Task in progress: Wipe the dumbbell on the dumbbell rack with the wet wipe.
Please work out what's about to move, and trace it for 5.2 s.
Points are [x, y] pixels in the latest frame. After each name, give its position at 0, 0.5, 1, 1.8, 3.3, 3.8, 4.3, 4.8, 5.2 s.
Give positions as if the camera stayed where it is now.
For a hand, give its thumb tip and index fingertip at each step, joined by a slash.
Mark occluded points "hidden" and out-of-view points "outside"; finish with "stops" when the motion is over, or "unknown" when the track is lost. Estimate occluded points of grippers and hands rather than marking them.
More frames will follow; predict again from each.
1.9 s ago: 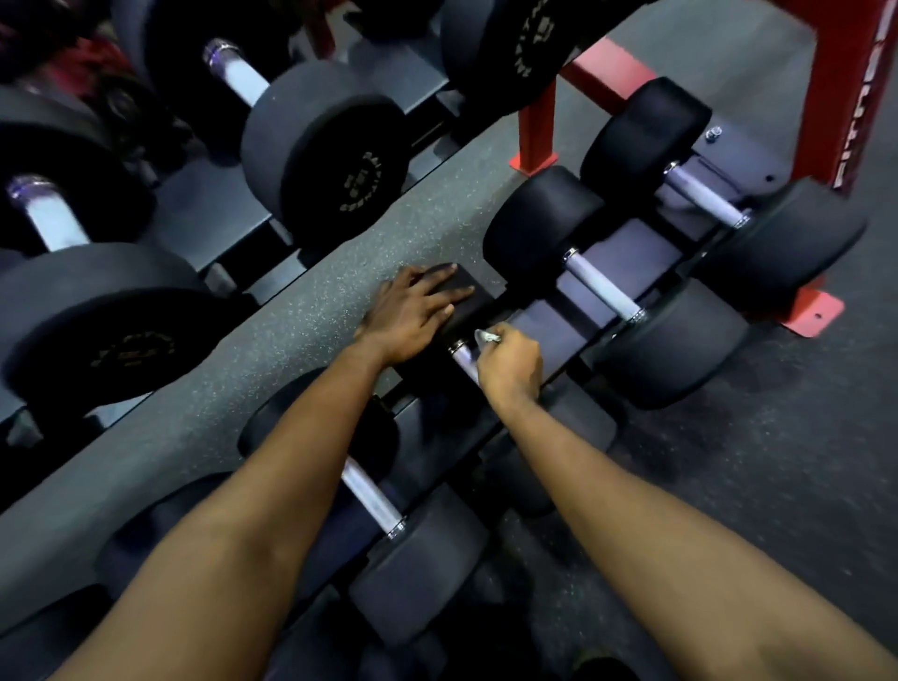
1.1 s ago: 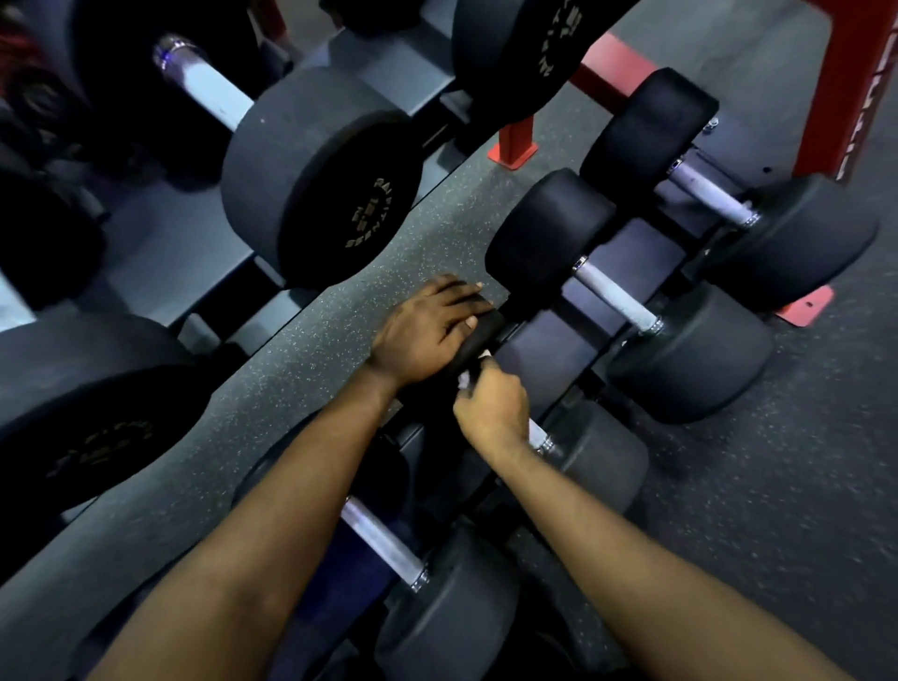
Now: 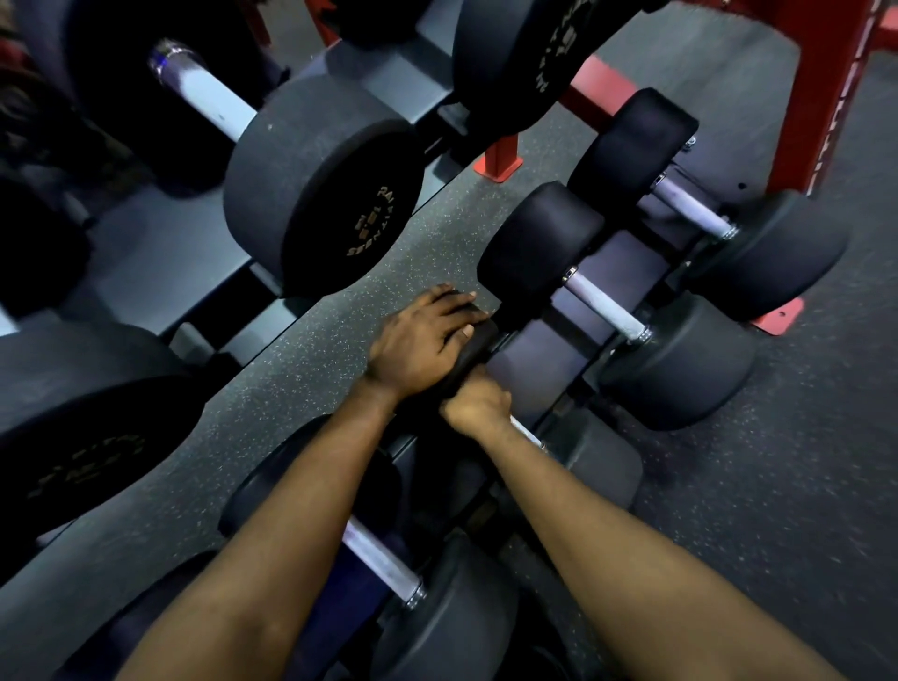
white wet wipe: hidden hidden [476, 372] [518, 423] [527, 454] [499, 437] [500, 417] [500, 397] [480, 387]
right hand: [440, 400]/[463, 374] [442, 410]/[468, 378] [440, 446]/[482, 372] [504, 474]/[524, 417] [501, 466]/[514, 454] [469, 433]/[487, 416] [497, 431]/[505, 415] [494, 403]/[492, 401] [497, 415]/[472, 396]

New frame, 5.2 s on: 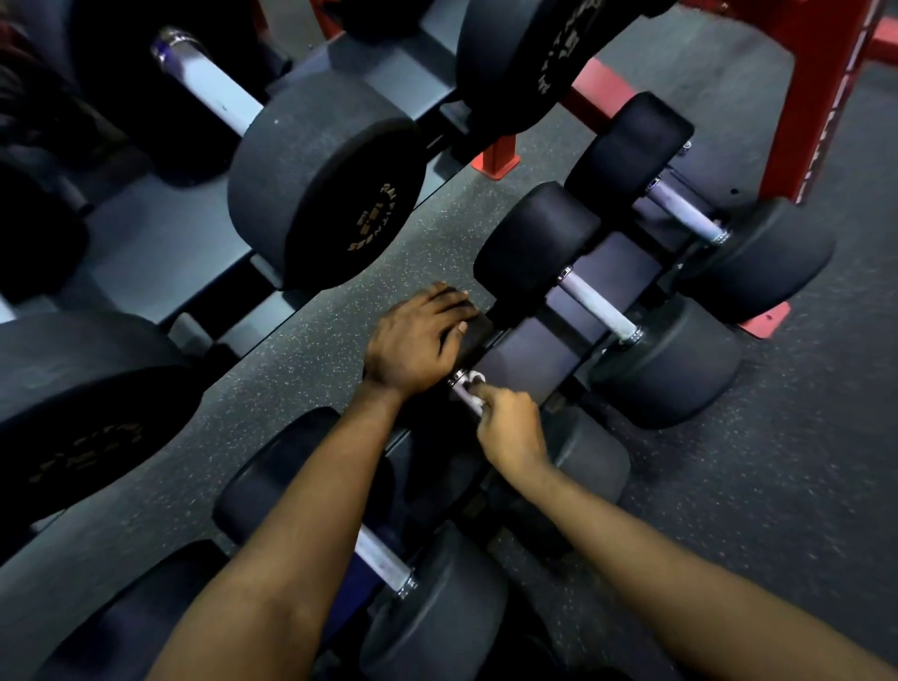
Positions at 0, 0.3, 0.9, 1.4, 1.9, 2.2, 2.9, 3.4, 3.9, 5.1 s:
white wet wipe: [474, 383] hidden hidden hidden [510, 464] [530, 452] [509, 449] [481, 426] [469, 418] hidden
right hand: [491, 411]/[466, 391] [473, 437]/[449, 438] [490, 438]/[488, 436] [495, 458]/[496, 455] [514, 455]/[515, 442] [544, 445]/[528, 457] [516, 428]/[509, 440] [498, 419]/[490, 421] [471, 419]/[476, 406] [474, 370]/[472, 369]

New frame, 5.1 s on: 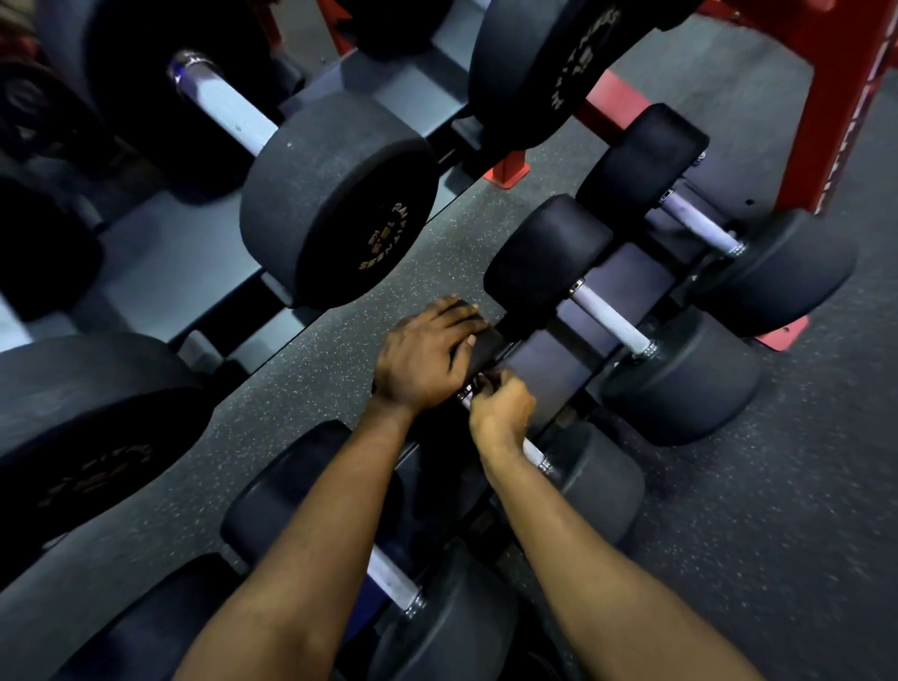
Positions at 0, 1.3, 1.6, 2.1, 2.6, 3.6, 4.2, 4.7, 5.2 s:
white wet wipe: hidden [600, 362] [658, 354] [694, 317] [638, 292] hidden hidden [609, 284] [618, 293]
left hand: [466, 338]/[481, 323] [577, 360]/[572, 355] [632, 335]/[640, 324] [695, 284]/[690, 262] [595, 232]/[592, 215] [584, 235]/[589, 213] stops
right hand: [485, 383]/[483, 381] [612, 345]/[616, 352] [671, 377]/[677, 341] [678, 333]/[702, 323] [651, 293]/[655, 287] [561, 308]/[579, 281] [572, 293]/[580, 283] [622, 313]/[601, 298] [617, 311]/[611, 282]

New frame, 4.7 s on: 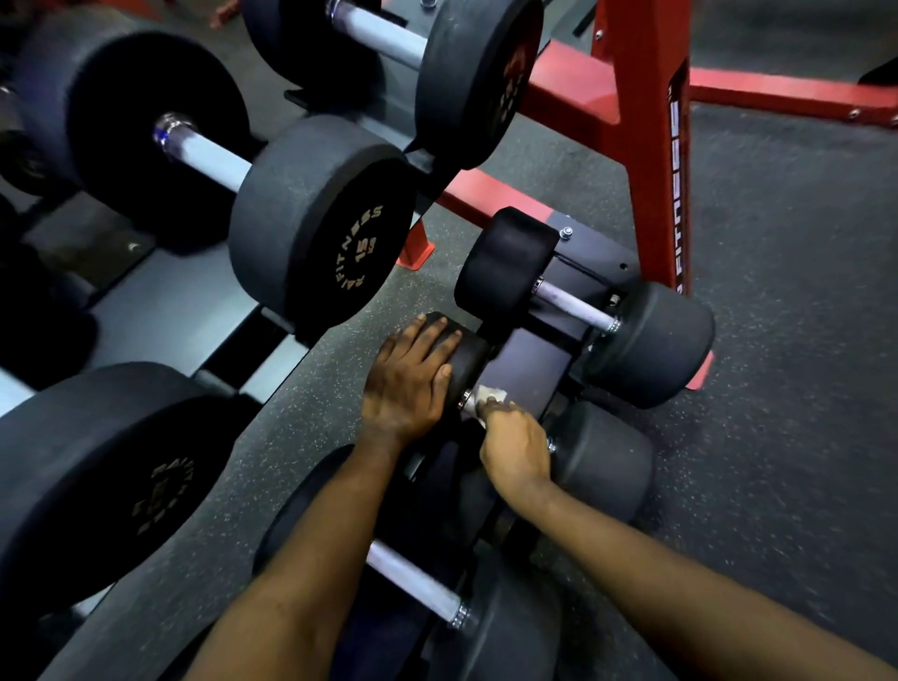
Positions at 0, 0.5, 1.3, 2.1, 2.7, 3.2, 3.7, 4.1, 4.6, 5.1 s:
white wet wipe: [487, 400] [499, 406] [516, 416] hidden hidden [497, 407] [498, 412] [499, 417] [481, 443] [478, 426]
left hand: [444, 365]/[450, 336] [443, 365]/[451, 334] [448, 364]/[451, 333] [446, 366]/[451, 333] [448, 366]/[451, 332] [448, 367]/[451, 332] [447, 364]/[452, 332] [452, 398]/[459, 382] [472, 445]/[468, 445] [491, 439]/[475, 424]
right hand: [504, 431]/[484, 415] [501, 427]/[492, 394] [518, 433]/[507, 413] [530, 418]/[526, 412] [533, 418]/[529, 415] [495, 418]/[504, 405] [488, 413]/[470, 388] [515, 401]/[509, 401] [546, 416]/[539, 412] [566, 425]/[557, 423]

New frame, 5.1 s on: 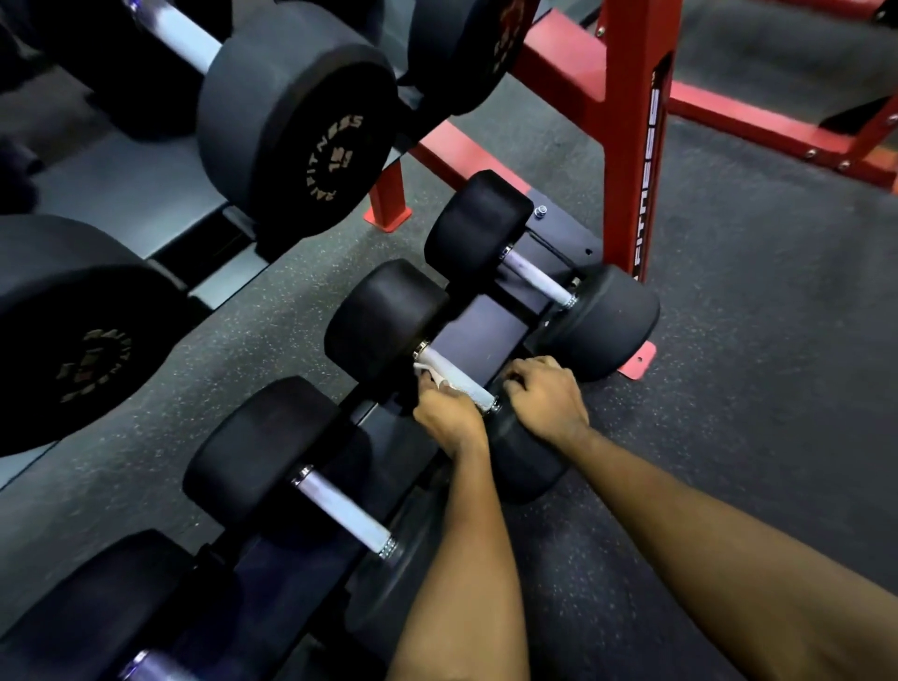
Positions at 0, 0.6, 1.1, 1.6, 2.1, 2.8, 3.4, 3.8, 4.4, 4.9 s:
white wet wipe: [429, 374] [421, 368] [438, 384] [470, 415] [504, 391] [501, 389] [503, 392] [479, 409] stops
left hand: [441, 386]/[428, 372] [435, 381]/[426, 369] [449, 385]/[446, 370] [462, 424]/[465, 413] [470, 418]/[501, 396] [484, 395]/[492, 390] [472, 412]/[487, 394] [482, 413]/[478, 418] [490, 427]/[493, 432] [486, 423]/[487, 433]
right hand: [513, 382]/[505, 380] [517, 382]/[514, 389] [516, 382]/[512, 389] [517, 381]/[513, 386] [566, 381]/[542, 365] [559, 377]/[539, 362] stops

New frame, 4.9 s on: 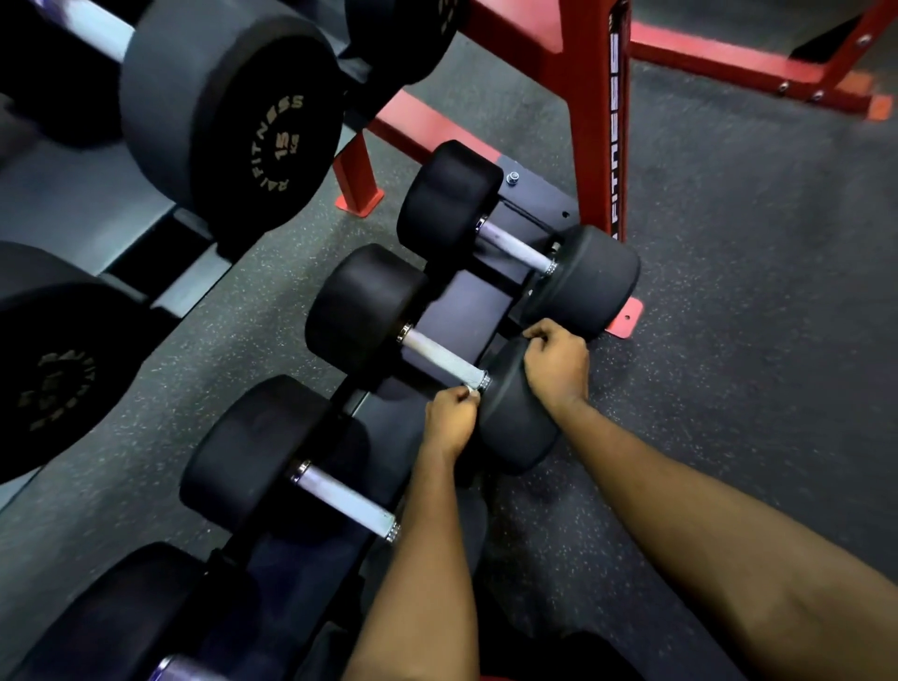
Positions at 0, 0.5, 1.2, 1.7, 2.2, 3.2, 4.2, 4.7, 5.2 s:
white wet wipe: [469, 392] [464, 387] [505, 289] [527, 222] [508, 215] hidden hidden [484, 228] [492, 222]
left hand: [478, 400]/[481, 409] [440, 389]/[456, 378] [426, 239]/[444, 225] [453, 223]/[462, 175] stops
right hand: [542, 344]/[525, 334] [520, 341]/[504, 325] [517, 276]/[525, 271] [531, 230]/[524, 217] [467, 268]/[492, 211] [472, 254]/[486, 222] [467, 250]/[487, 219] [494, 237]/[493, 223] [502, 241]/[494, 210]

